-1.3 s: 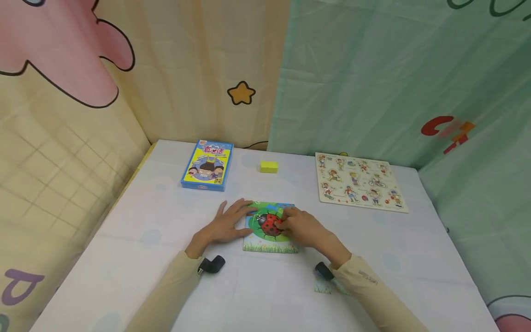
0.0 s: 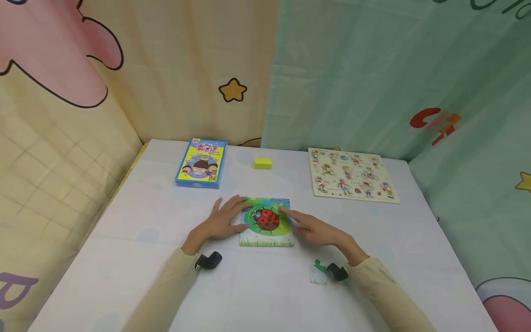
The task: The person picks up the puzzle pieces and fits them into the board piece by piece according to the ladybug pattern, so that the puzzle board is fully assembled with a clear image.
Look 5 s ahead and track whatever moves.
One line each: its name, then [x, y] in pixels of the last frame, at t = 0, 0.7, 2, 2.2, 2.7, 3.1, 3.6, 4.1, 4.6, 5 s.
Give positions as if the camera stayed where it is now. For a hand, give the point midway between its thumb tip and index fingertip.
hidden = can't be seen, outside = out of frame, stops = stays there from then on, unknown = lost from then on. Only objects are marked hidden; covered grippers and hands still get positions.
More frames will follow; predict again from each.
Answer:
dark green and white corner puzzle piece: [318, 273] [318, 273] [310, 266] [301, 260] [276, 243] [259, 235] [253, 234] [250, 236] stops
right hand: [286, 221] [310, 270] [306, 269] [298, 263] [272, 248] [257, 239] [252, 236] [253, 237] stops

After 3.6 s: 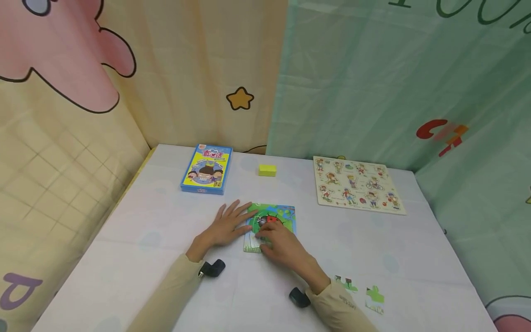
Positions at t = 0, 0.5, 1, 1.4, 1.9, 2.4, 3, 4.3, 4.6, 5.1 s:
green and white puzzle piece with black marks: [346, 283] [346, 283] [346, 283] [346, 283] [346, 283] [346, 283] [346, 283] [342, 285] [335, 279] [306, 261]
right hand: [256, 243] [256, 244] [255, 245] [257, 248] [286, 262] [312, 274] [327, 285] [336, 287] [329, 280] [303, 264]

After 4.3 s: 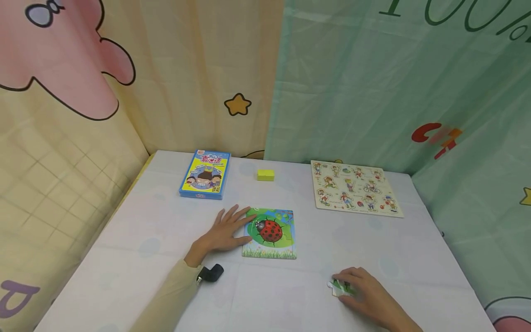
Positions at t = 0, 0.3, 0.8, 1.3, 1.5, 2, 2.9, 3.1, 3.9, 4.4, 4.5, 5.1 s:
green and white puzzle piece with black marks: [340, 288] [333, 281] [304, 264] [283, 251] [275, 247] [271, 246] stops
right hand: [335, 290] [327, 283] [301, 267] [278, 255] [271, 252] [265, 251] [265, 252] [272, 252] [340, 286] [358, 304] stops

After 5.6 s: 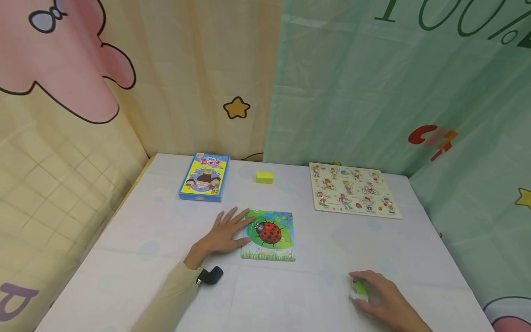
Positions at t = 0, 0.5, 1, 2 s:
light green and white corner puzzle piece: [359, 291] [330, 272] [301, 257] [286, 251]
right hand: [349, 292] [323, 274] [295, 261] [276, 254]

